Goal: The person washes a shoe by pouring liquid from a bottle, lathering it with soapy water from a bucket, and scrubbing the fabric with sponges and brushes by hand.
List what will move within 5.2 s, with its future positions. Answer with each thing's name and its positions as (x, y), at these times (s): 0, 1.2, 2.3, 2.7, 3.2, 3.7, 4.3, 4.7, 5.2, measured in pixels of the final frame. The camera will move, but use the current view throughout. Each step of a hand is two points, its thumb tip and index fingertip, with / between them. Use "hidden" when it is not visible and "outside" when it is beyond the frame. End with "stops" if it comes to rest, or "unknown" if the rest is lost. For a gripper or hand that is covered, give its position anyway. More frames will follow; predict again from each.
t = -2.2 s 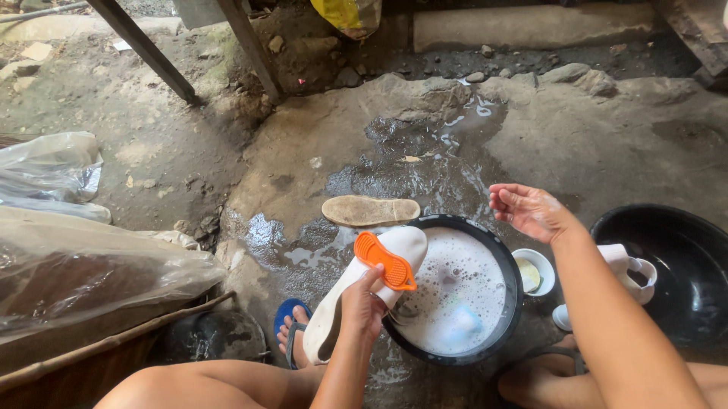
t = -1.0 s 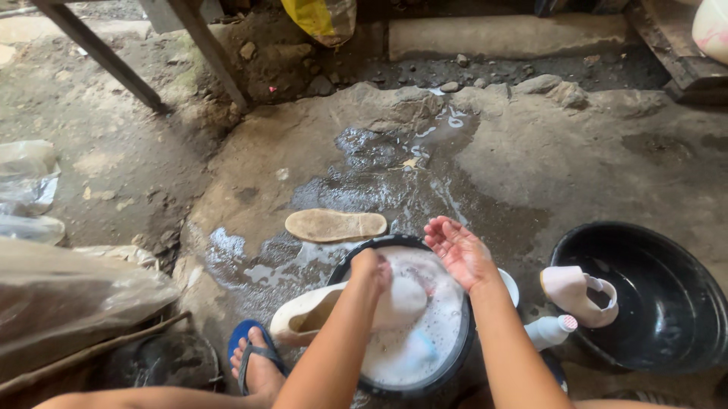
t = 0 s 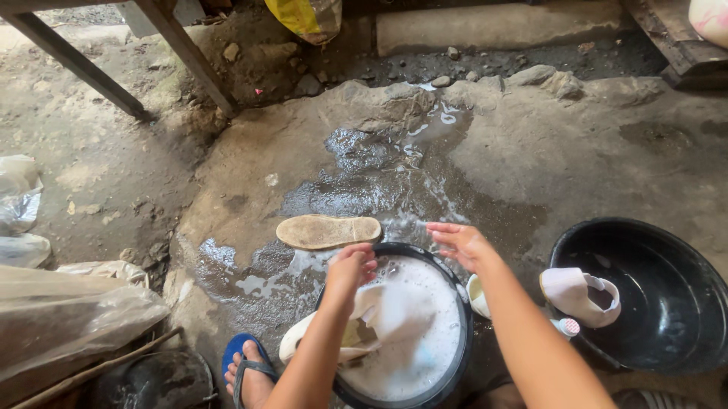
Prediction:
white slip-on shoe: (358, 325) (358, 325) (334, 380) (302, 403) (291, 389) outside (267, 401) outside (276, 392)
orange scrub brush: hidden hidden hidden (393, 279) (371, 293) (342, 311) (366, 348) (330, 285) (409, 314)
left hand: (361, 255)/(369, 247) (399, 234)/(404, 232) (371, 322)/(378, 312) (326, 316)/(344, 297) (322, 313)/(340, 299) (327, 291)/(339, 282) (328, 295)/(340, 280) (332, 294)/(350, 286) (325, 304)/(335, 296)
right hand: (436, 234)/(428, 226) (430, 244)/(426, 234) (367, 335)/(369, 326) (402, 289)/(399, 282) (390, 317)/(396, 291) (337, 332)/(334, 303) (359, 362)/(356, 333) (325, 303)/(325, 277) (405, 322)/(406, 299)

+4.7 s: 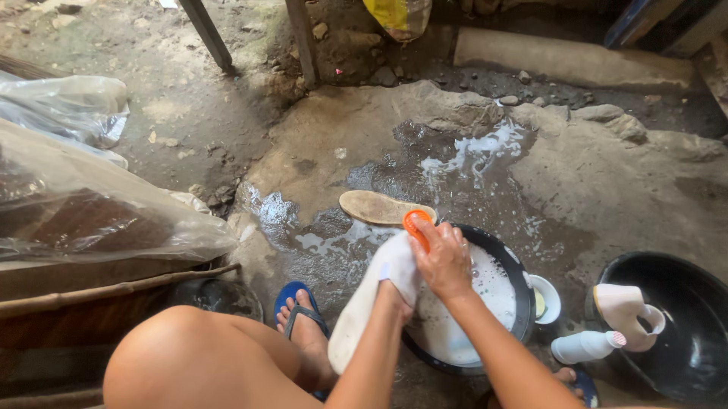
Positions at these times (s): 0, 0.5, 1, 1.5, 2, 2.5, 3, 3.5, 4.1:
white slip-on shoe: (375, 298) (381, 291) (372, 293) (382, 288) (378, 305) (373, 309) (375, 320) (385, 307) (382, 296)
orange scrub brush: (420, 228) (463, 282) (418, 227) (452, 264) (426, 246) (442, 262) (423, 265) (473, 259) (457, 293)
left hand: (415, 239)/(430, 236) (399, 251)/(407, 247) (422, 236)/(434, 237) (418, 234)/(432, 236) (423, 253)/(439, 253) (427, 264)/(433, 262) (411, 269)/(422, 263) (397, 273)/(412, 266) (407, 268)/(413, 257)
right hand: (411, 243)/(417, 221) (458, 288)/(462, 269) (411, 242)/(411, 217) (445, 279)/(448, 254) (416, 258)/(420, 237) (434, 275)/(441, 253) (414, 278)/(418, 254) (461, 263)/(473, 247) (455, 287)/(453, 292)

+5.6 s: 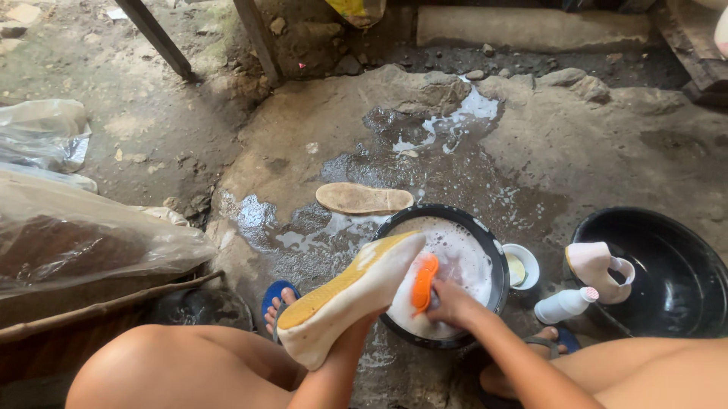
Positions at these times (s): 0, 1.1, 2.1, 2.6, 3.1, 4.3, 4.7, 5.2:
white slip-on shoe: (347, 295) (365, 299) (380, 290) (378, 292) (379, 291) (360, 282) (371, 260) (369, 277)
blue scrub brush: hidden (409, 242) (432, 221) (424, 221) (435, 214) (440, 219) (477, 205) (445, 218)
left hand: (418, 242)/(412, 257) (389, 242)/(412, 247) (399, 244)/(419, 247) (407, 246)/(425, 248) (410, 248)/(427, 247) (400, 239)/(410, 233) (391, 243)/(404, 237) (431, 236)/(443, 224)
right hand: (429, 312)/(431, 289) (407, 261)/(430, 240) (421, 247)/(418, 213) (415, 242)/(416, 208) (416, 238)/(422, 201) (427, 239)/(433, 211) (475, 209)/(479, 188) (433, 244)/(439, 208)

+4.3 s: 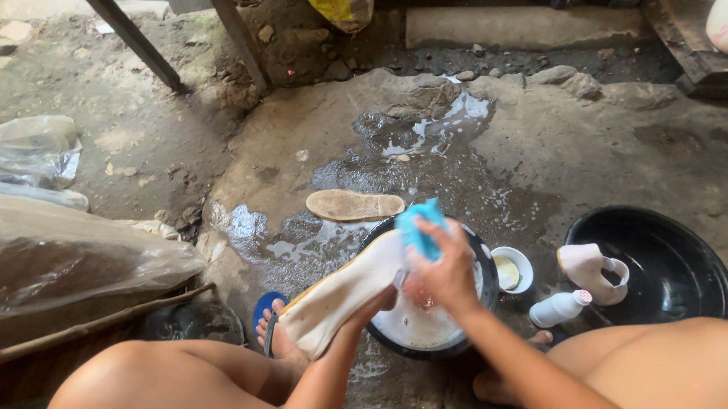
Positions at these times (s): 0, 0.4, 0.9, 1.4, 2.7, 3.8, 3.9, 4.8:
white slip-on shoe: (347, 292) (356, 270) (350, 290) (346, 296) (335, 277) (341, 289) (344, 288) (329, 292)
blue scrub brush: (422, 228) (461, 211) (426, 228) (390, 263) (434, 260) (429, 240) (445, 232) (440, 243)
left hand: (386, 247)/(397, 240) (376, 252)/(390, 245) (412, 246)/(424, 233) (388, 227)/(402, 227) (382, 241)/(393, 227) (382, 243)/(393, 231) (380, 244)/(391, 232) (376, 245)/(388, 231)
right hand: (411, 247)/(417, 219) (461, 215)/(465, 193) (415, 254)/(421, 217) (383, 290)/(378, 260) (426, 283)/(451, 231) (428, 254)/(432, 227) (438, 238)/(449, 211) (430, 253)/(443, 229)

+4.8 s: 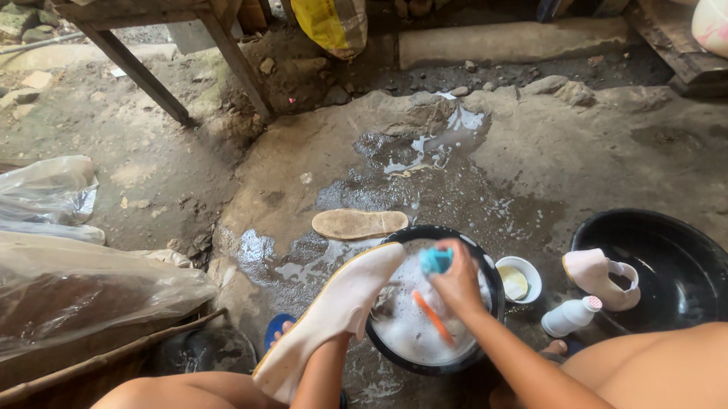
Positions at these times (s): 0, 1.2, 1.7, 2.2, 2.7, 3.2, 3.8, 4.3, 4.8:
white slip-on shoe: (330, 318) (359, 306) (370, 305) (364, 312) (355, 314) (396, 308) (375, 314) (371, 315) (376, 318)
blue scrub brush: (437, 260) (455, 242) (419, 255) (401, 271) (423, 291) (446, 283) (441, 265) (433, 285) (414, 256)
left hand: (373, 267)/(384, 252) (388, 268)/(399, 249) (406, 258)/(405, 231) (388, 259)/(396, 236) (363, 256)/(378, 246) (393, 278)/(405, 270) (381, 288)/(384, 277) (358, 277)/(373, 271) (344, 267)/(375, 258)
right hand: (428, 271)/(439, 246) (452, 259)/(456, 228) (408, 272)/(425, 233) (392, 286)/(407, 256) (413, 308)/(424, 272) (410, 278)/(389, 276) (435, 272)/(443, 252) (426, 301)/(440, 283) (404, 285)/(425, 260)

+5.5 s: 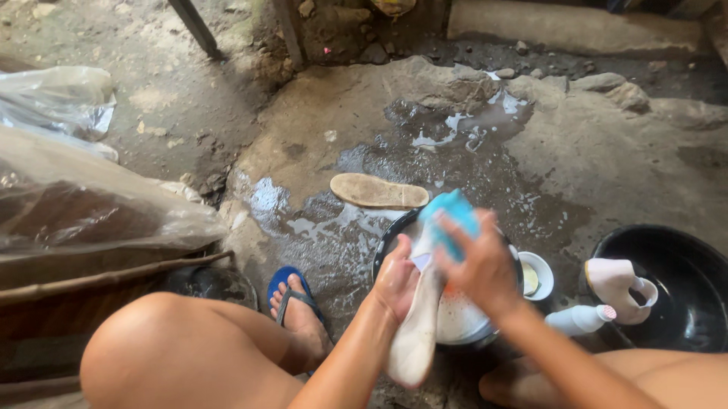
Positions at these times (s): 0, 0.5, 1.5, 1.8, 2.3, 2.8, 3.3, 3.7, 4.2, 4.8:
white slip-on shoe: (421, 301) (422, 296) (398, 282) (396, 282) (416, 293) (411, 293) (409, 295) (403, 280) (403, 278) (372, 264)
blue scrub brush: (449, 223) (418, 245) (467, 225) (460, 271) (453, 212) (429, 243) (433, 235) (469, 249) (470, 254) (452, 264)
left hand: (403, 235)/(444, 239) (408, 234)/(433, 230) (368, 224)/(413, 226) (367, 220)/(410, 222) (394, 234)/(427, 232) (390, 231)/(427, 231) (389, 236)/(419, 236) (395, 236)/(419, 235) (425, 264)/(421, 248) (385, 247)/(382, 244)
right hand: (435, 255)/(435, 219) (415, 265)/(415, 228) (452, 243)/(463, 213) (451, 276)/(458, 248) (430, 239)/(436, 205) (425, 260)/(430, 225) (416, 272)/(417, 237) (450, 261)/(465, 236) (422, 242)/(415, 225) (444, 272)/(467, 259)

